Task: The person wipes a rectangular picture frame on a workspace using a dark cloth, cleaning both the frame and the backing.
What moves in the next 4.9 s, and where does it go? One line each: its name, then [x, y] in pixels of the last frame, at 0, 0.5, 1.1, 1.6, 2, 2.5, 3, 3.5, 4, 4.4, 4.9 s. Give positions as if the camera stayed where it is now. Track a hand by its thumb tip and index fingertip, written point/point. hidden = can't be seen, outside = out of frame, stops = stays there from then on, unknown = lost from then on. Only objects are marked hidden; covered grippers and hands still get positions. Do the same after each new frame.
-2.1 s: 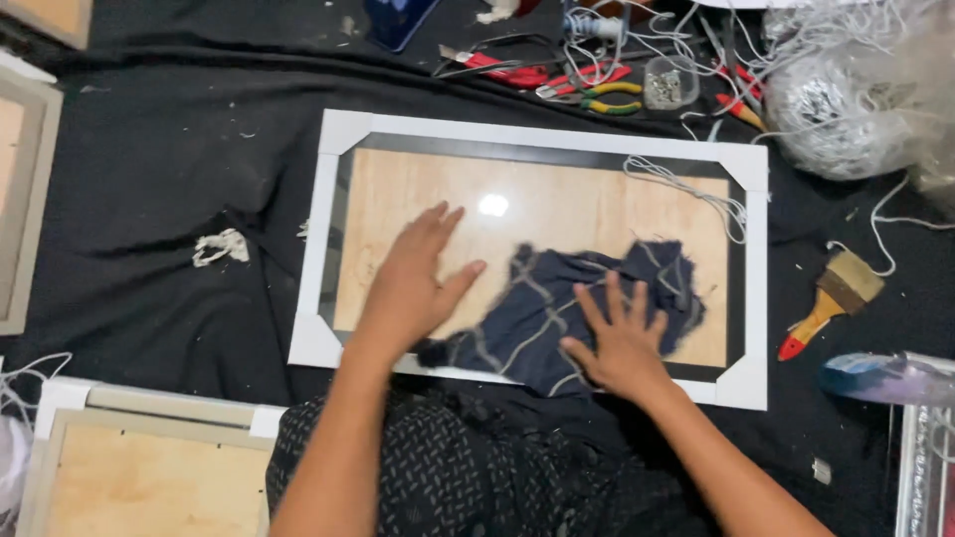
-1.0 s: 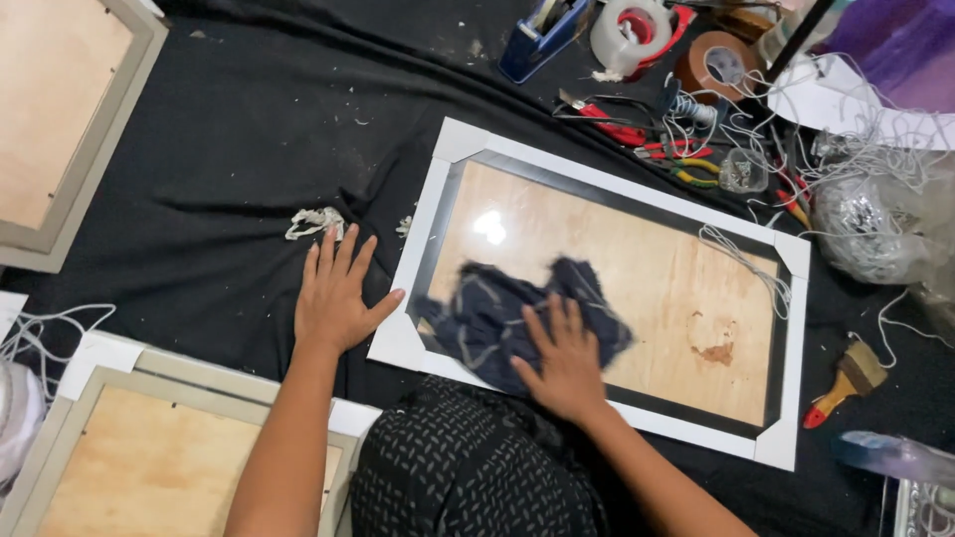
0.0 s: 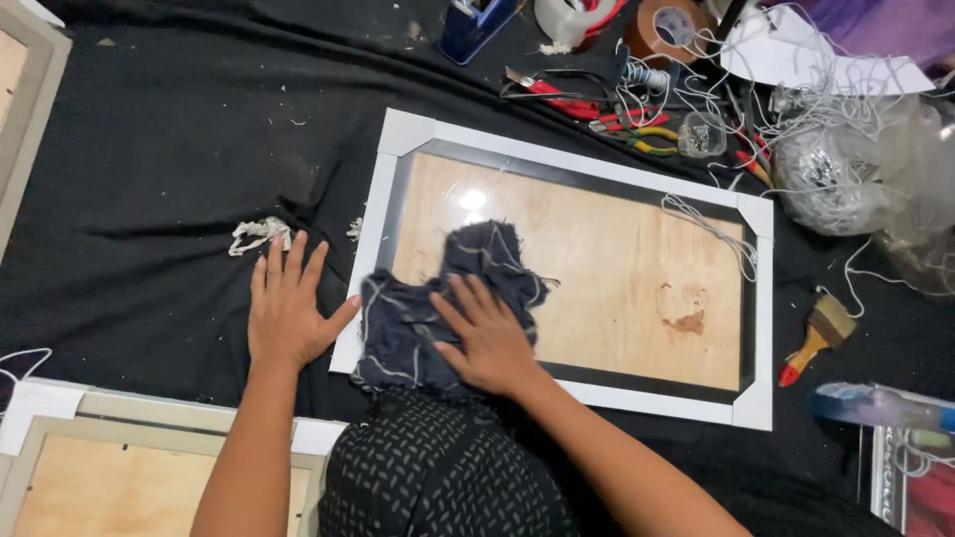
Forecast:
dark blue checked cloth: [448, 313] [656, 330] [422, 278] [396, 297] [394, 231] [387, 248] [452, 146] [543, 180] [619, 203] [589, 197] [653, 208]
left hand: [362, 303]/[325, 248] [357, 290]/[329, 242] [360, 300]/[333, 245] [348, 284]/[332, 246] [348, 284]/[332, 251] [368, 301]/[330, 253] [370, 304]/[329, 248] [369, 304]/[333, 245] [358, 306]/[324, 249] stops
right hand: [442, 349]/[441, 298] [618, 331]/[646, 311] [405, 316]/[392, 295] [376, 389]/[356, 366] [384, 285]/[365, 256] [392, 299]/[371, 276] [431, 168]/[448, 140] [506, 190]/[535, 159] [592, 221]/[618, 188] [545, 199]/[567, 176] [622, 190]/[640, 182]

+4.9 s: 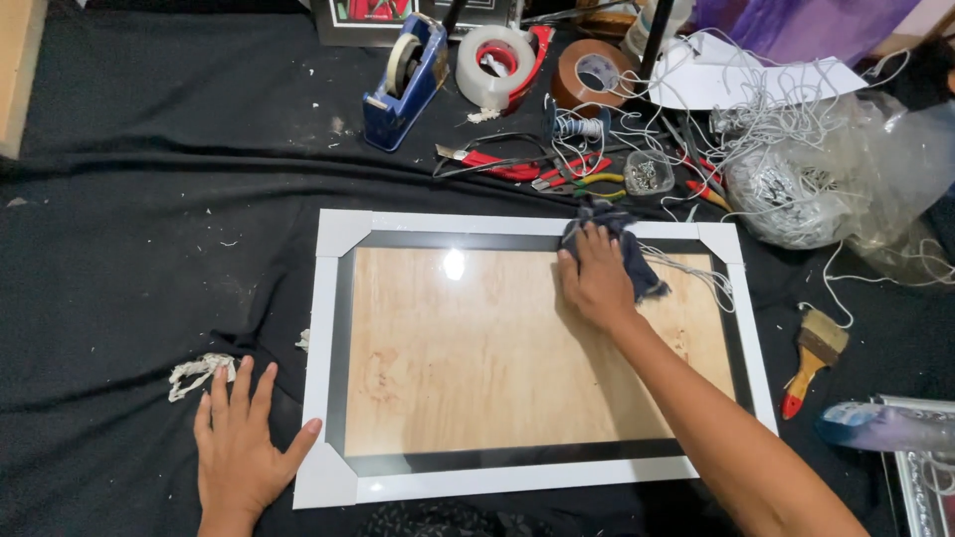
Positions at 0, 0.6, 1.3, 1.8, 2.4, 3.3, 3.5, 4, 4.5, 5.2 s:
dark blue checked cloth: [612, 254] [636, 247] [724, 289] [670, 404] [653, 427] [668, 370] [648, 388] [695, 414] [693, 416] [729, 470]
left hand: [314, 420]/[272, 364] [312, 418]/[270, 364] [311, 420]/[268, 366] [316, 401]/[262, 360] [629, 438]/[602, 436] [650, 415]/[596, 376] [662, 437]/[631, 407] [646, 401]/[660, 386] [612, 388]/[616, 430] [689, 429]/[711, 427]
right hand: [576, 243]/[595, 227] [593, 244]/[612, 228] [701, 328]/[716, 295] [645, 438]/[644, 401] [668, 414]/[688, 388] [731, 373]/[742, 383] [683, 442]/[695, 442] [731, 379]/[732, 398] [765, 370]/[741, 397] [723, 457]/[701, 412]

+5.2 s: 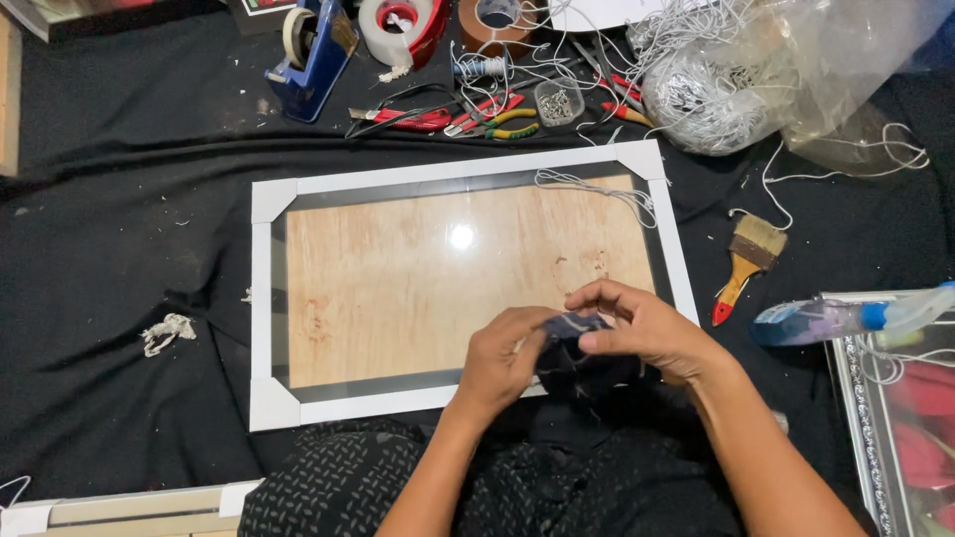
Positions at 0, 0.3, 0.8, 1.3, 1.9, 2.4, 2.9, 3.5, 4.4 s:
dark blue checked cloth: [579, 355] [536, 343] [534, 278] [541, 365] [569, 361] [495, 342] [613, 281] [631, 240] [413, 376]
left hand: [541, 323]/[559, 317] [464, 288]/[483, 290] [393, 329]/[401, 332] [579, 367]/[540, 319] [569, 372]/[515, 331] [547, 361]/[511, 323] [643, 280]/[657, 230] [678, 257]/[666, 216] [426, 368]/[353, 360]
right hand: [569, 343]/[564, 309] [597, 360]/[597, 356] [635, 327]/[612, 296] [690, 266]/[695, 248] [699, 241]/[696, 232] [698, 237]/[689, 229] [869, 240]/[848, 233] [855, 222]/[829, 215] [800, 241]/[786, 239]

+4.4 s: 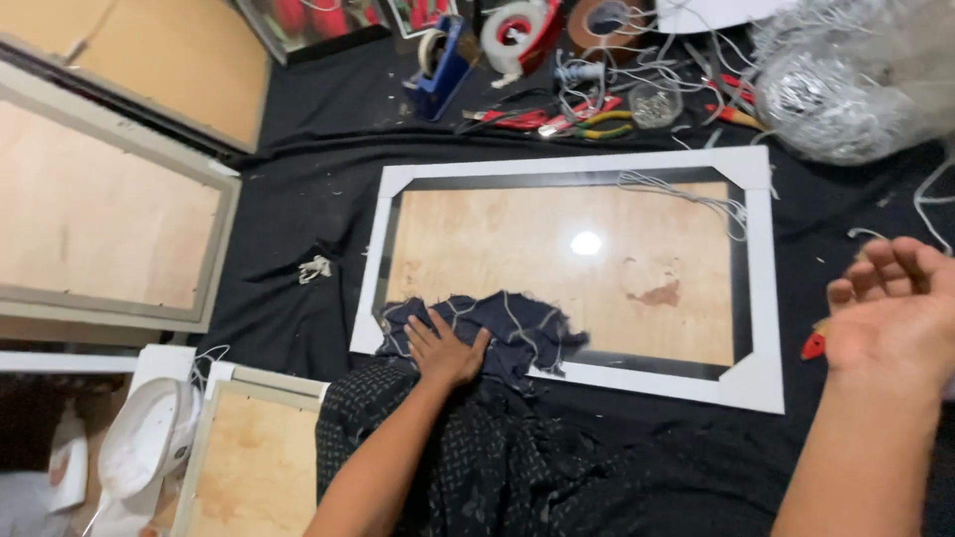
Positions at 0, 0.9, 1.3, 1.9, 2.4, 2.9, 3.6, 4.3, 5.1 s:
dark blue checked cloth: [480, 336] [448, 320] [447, 295] [451, 223] [463, 308] [486, 200] [525, 311] [571, 264] [636, 198]
left hand: [492, 330]/[436, 311] [427, 336]/[378, 308] [429, 279]/[388, 246] [441, 204]/[418, 179] [453, 334]/[440, 288] [497, 200]/[455, 174] [527, 331]/[520, 283] [580, 306]/[565, 257] [645, 207]/[619, 163]
right hand: [917, 251]/[899, 248] [691, 277]/[688, 280] [638, 314]/[669, 314] [634, 298]/[673, 315] [641, 314]/[671, 306] [624, 296]/[657, 296] [632, 295]/[658, 286] [655, 274]/[682, 268] [670, 245]/[685, 241]

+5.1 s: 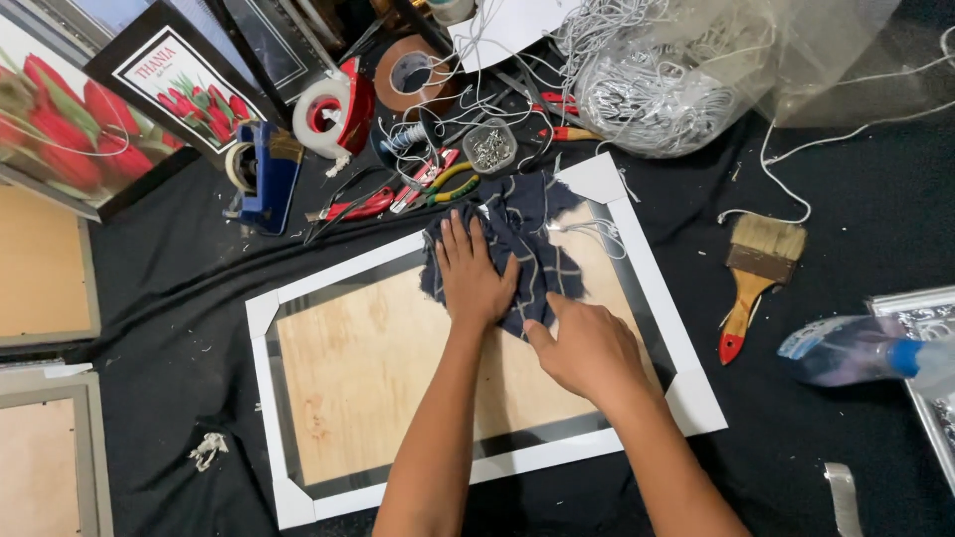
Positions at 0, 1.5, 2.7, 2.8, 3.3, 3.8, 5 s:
dark blue checked cloth: [504, 251] [625, 347] [671, 310] [681, 323] [464, 388] [583, 402] [391, 453]
left hand: [516, 258]/[474, 222] [587, 299]/[590, 251] [706, 346]/[676, 297] [713, 390]/[689, 335] [442, 386]/[415, 355] [611, 453]/[608, 393] [194, 438]/[220, 435]
right hand: [536, 323]/[557, 298] [558, 328]/[564, 309] [558, 283]/[555, 268] [568, 286]/[563, 271] [611, 293]/[597, 279] [585, 293]/[579, 283] [344, 486]/[340, 446]

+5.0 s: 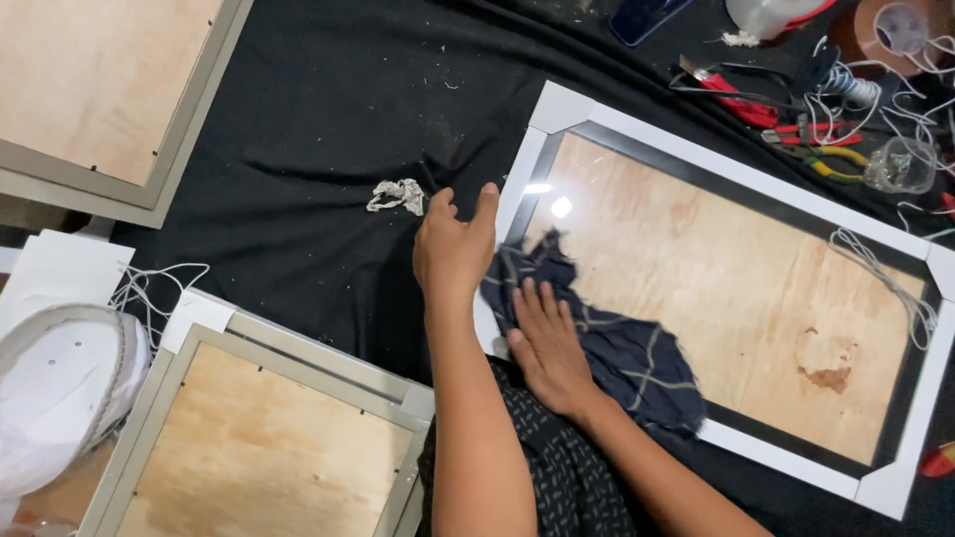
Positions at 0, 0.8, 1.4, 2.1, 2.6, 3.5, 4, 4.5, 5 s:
dark blue checked cloth: [597, 340] [585, 240] [588, 237] [697, 207] [721, 397] [592, 342] [781, 413] [618, 349] [791, 392]
left hand: [488, 186]/[448, 194] [478, 173]/[442, 188] [491, 174]/[450, 186] [522, 185]/[475, 183] [607, 210]/[552, 195] [534, 172]/[469, 160] [441, 168]/[398, 168] [482, 167]/[435, 162] [494, 166]/[434, 162]
right hand: [515, 334]/[518, 292] [523, 249]/[505, 218] [485, 306]/[467, 270] [683, 193]/[713, 157] [633, 369]/[650, 343] [534, 366]/[524, 329] [784, 500]/[749, 448] [537, 395]/[526, 343] [761, 454]/[749, 406]

